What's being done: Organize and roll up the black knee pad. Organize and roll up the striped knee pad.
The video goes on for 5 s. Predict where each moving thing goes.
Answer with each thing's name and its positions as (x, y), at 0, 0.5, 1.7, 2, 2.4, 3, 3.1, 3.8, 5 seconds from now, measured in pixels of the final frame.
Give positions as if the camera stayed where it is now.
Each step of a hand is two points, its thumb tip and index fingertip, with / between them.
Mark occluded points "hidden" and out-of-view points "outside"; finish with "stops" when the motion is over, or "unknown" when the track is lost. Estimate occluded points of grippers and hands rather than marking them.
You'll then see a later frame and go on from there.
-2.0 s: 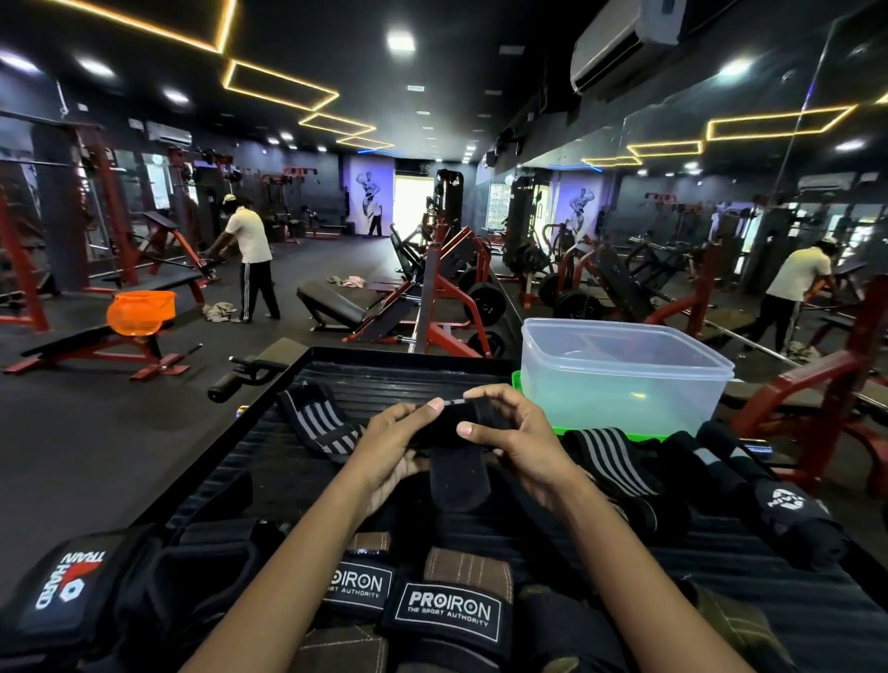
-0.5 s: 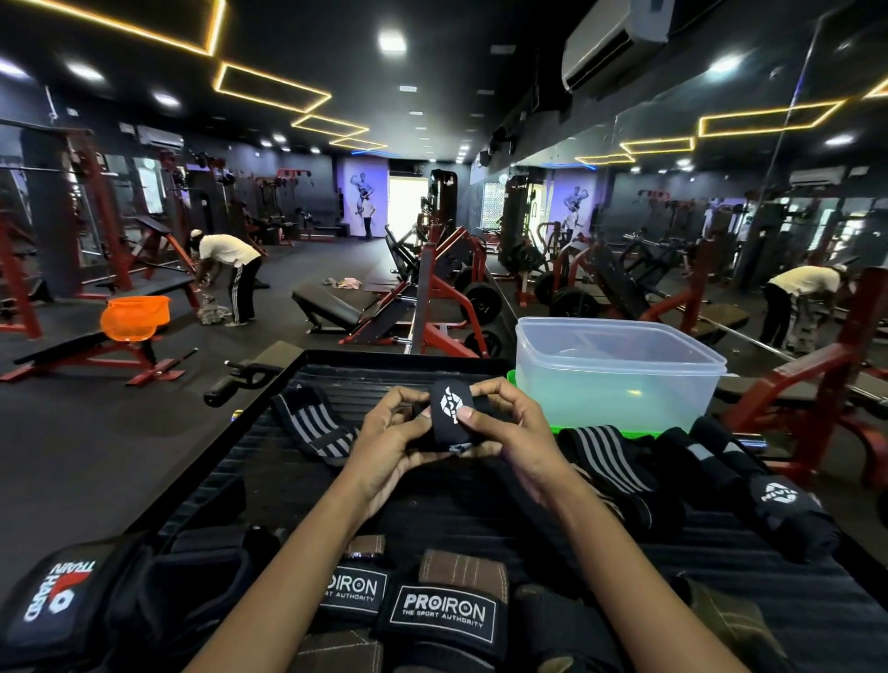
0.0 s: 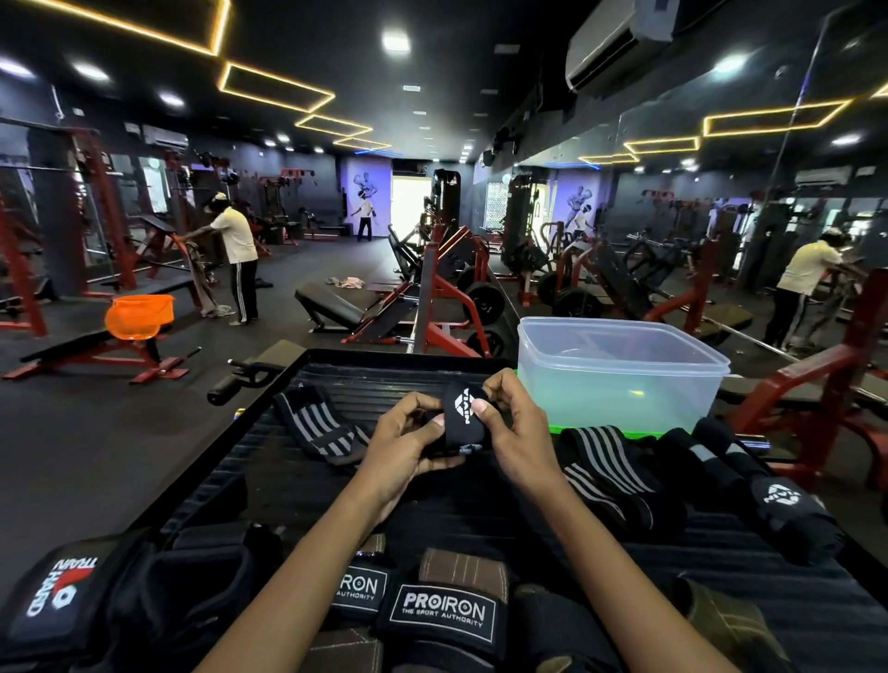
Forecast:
black knee pad with white logo: (462, 418) (464, 421) (456, 422) (466, 423) (476, 431) (586, 436) (614, 444) (738, 497) (739, 509)
left hand: (446, 420)/(451, 417) (445, 424)/(446, 407) (447, 413)/(433, 368) (431, 413)/(439, 396) (441, 429)/(443, 420) (491, 452)/(493, 442) (509, 457)/(511, 448) (543, 497)/(545, 492) (511, 481)/(512, 476)
right hand: (476, 402)/(485, 405) (480, 401)/(488, 409) (461, 397)/(456, 405) (478, 397)/(456, 411) (472, 401)/(479, 421) (581, 411)/(606, 434) (603, 415)/(628, 439) (712, 482)/(765, 492) (523, 464)/(530, 463)

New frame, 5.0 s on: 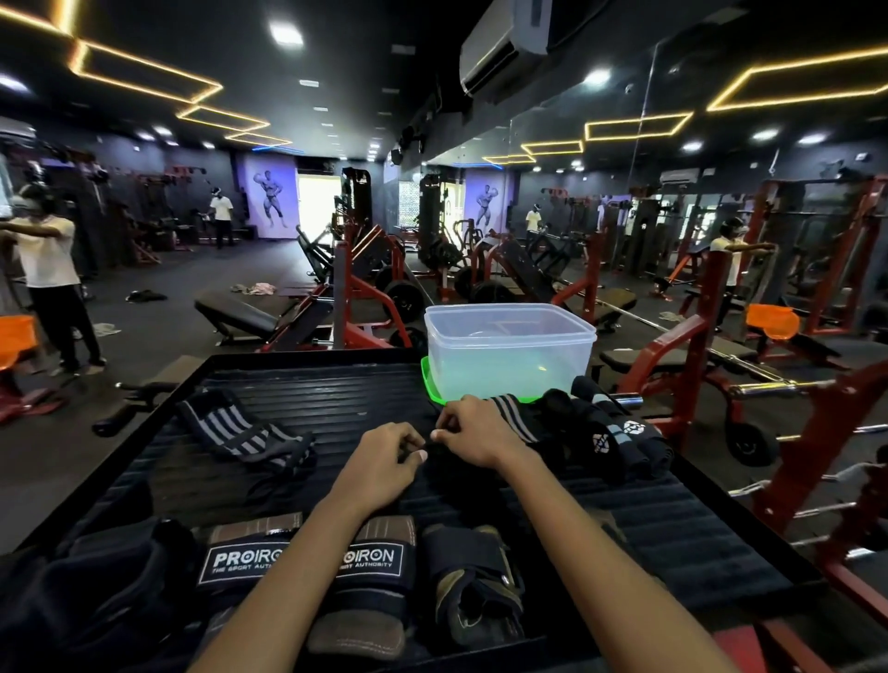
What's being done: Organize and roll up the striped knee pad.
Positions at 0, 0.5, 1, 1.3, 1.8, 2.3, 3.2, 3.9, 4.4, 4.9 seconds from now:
black and grey striped knee pad: (519, 423) (519, 423) (494, 410) (470, 424) (429, 422) (431, 400) (399, 426) (366, 401) (369, 442) (392, 434)
left hand: (420, 450)/(421, 446) (389, 433)/(388, 428) (401, 452)/(401, 446) (401, 450)/(401, 444) (404, 442)/(404, 439) (396, 455)/(408, 443) (376, 395)/(389, 396) (331, 391)/(328, 371) (337, 411)/(341, 392) (382, 400)/(373, 379)
right hand: (430, 434)/(437, 432) (402, 428)/(401, 430) (478, 432)/(510, 412) (479, 434)/(514, 417) (430, 415)/(428, 399) (448, 384)/(441, 368) (403, 424)/(407, 398) (415, 436)/(424, 419) (367, 437)/(374, 427) (393, 396)/(391, 388)

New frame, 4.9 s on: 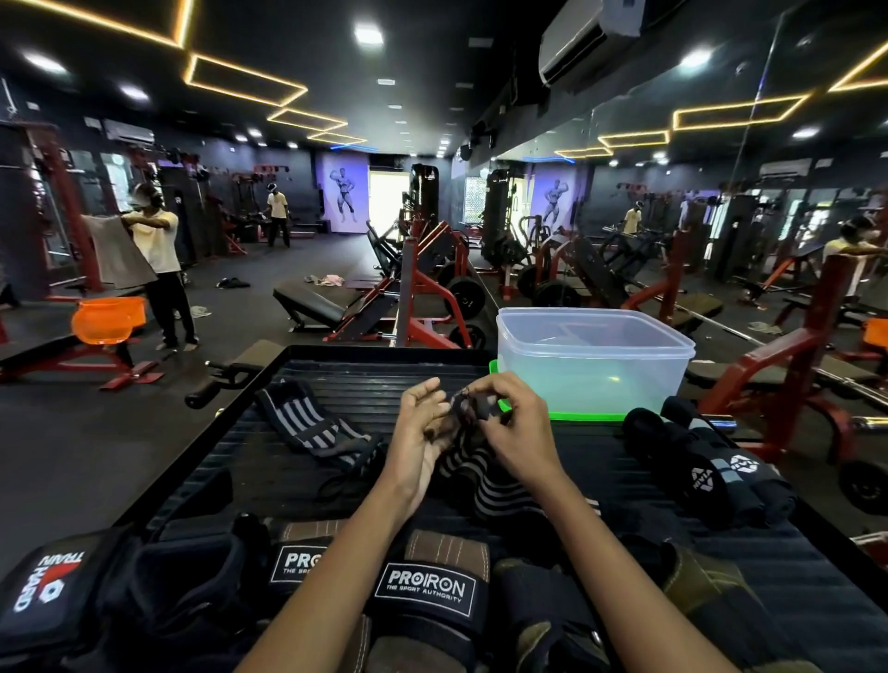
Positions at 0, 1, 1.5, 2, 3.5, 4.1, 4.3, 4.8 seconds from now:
black and grey striped knee pad: (479, 458) (478, 466) stops
left hand: (456, 408)/(447, 385) (450, 407)/(441, 390) (428, 396)/(432, 398) (441, 406)/(442, 407) (441, 407)/(437, 399) (440, 403)/(443, 389) (440, 404)/(445, 394) (444, 404)/(447, 397)

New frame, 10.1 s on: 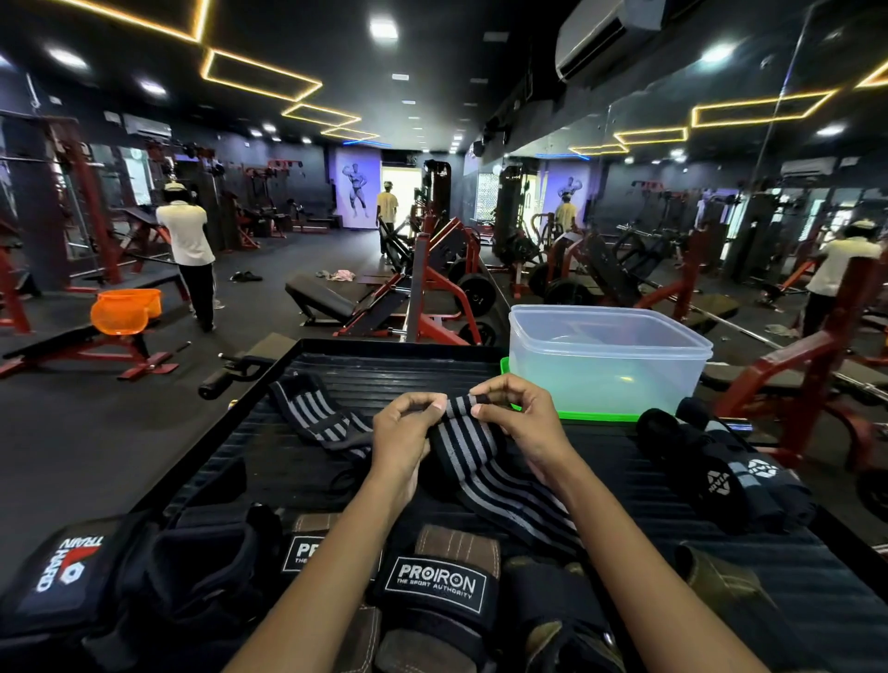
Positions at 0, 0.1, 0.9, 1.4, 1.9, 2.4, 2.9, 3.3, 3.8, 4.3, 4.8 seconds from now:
left hand: (445, 403)/(446, 401) (448, 406)/(449, 402) (454, 409)/(452, 400) (454, 406)/(458, 402) (448, 398)/(451, 403) (452, 395)/(460, 397) (455, 399)/(456, 385) (446, 398)/(452, 391) (447, 399)/(452, 399) (451, 406)/(454, 397) (449, 396)/(457, 408)
right hand: (469, 411)/(471, 396) (468, 407)/(471, 395) (475, 406)/(473, 396) (473, 407)/(475, 403) (472, 408)/(473, 386) (479, 405)/(479, 382) (482, 391)/(478, 386) (474, 403)/(474, 390) stops

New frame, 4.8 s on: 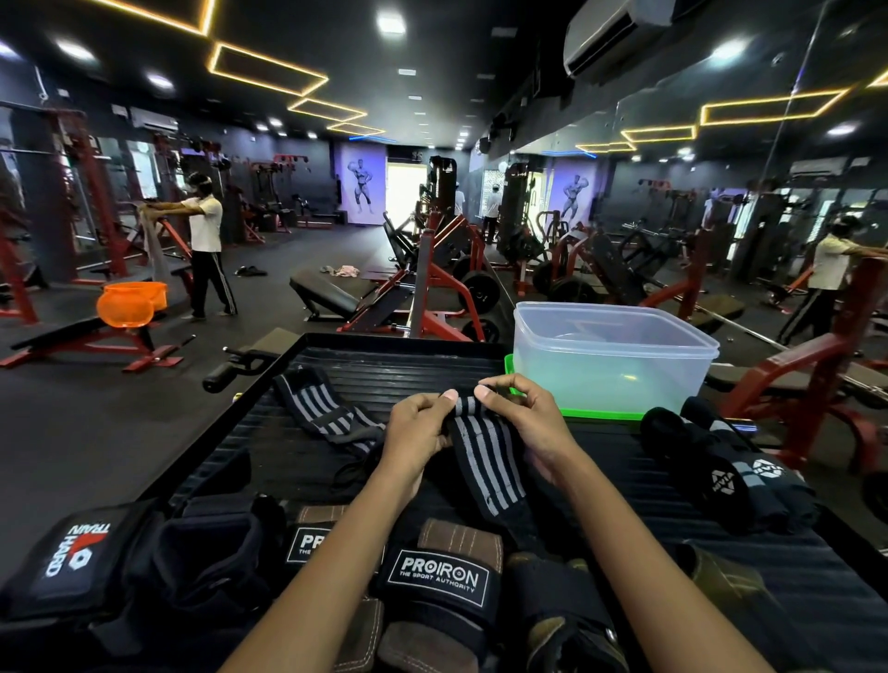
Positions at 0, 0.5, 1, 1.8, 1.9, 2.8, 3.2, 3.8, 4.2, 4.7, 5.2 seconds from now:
black and grey striped knee pad: (484, 438) (479, 434) (485, 430) (483, 413) (485, 416) (474, 413) (473, 409) (474, 400) (474, 396) (475, 402) (475, 408)
left hand: (453, 391)/(461, 404) (458, 395)/(458, 402) (463, 404)/(463, 388) (464, 411)/(458, 389) (463, 408)/(459, 386) (454, 403)/(449, 387) (450, 405)/(445, 388) (450, 404)/(451, 391) (467, 402)/(457, 397) (473, 409)/(452, 388) (465, 399)/(462, 402)
right hand: (476, 398)/(478, 390) (479, 413)/(479, 383) (481, 400)/(482, 385) (480, 394)/(482, 388) (479, 398)/(484, 386) (478, 420)/(476, 387) (486, 422)/(474, 388) (473, 415)/(482, 392) (473, 402)/(489, 400) (481, 392)/(503, 386) (474, 395)/(491, 382)

